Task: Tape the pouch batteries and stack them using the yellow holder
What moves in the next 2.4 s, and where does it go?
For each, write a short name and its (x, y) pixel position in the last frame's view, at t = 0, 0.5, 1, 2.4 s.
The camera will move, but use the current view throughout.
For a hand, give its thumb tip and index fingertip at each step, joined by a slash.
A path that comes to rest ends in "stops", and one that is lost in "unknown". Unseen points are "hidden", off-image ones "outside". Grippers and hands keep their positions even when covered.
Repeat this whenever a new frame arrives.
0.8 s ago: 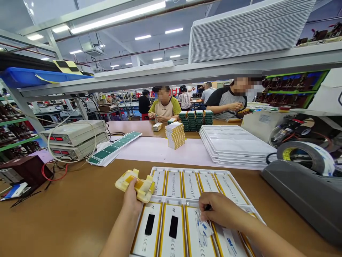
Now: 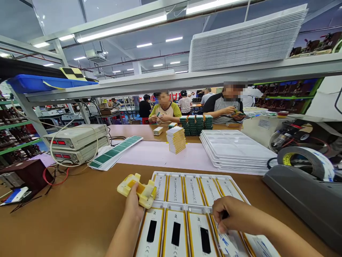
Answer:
yellow plastic battery holder: (137, 191) (137, 190) (140, 183) (140, 183)
white and blue tape backing paper: (225, 241) (231, 236) (234, 233) (240, 240)
right hand: (222, 232)/(221, 227) (231, 226)/(229, 225) (231, 229)/(232, 225) (233, 233)/(235, 227)

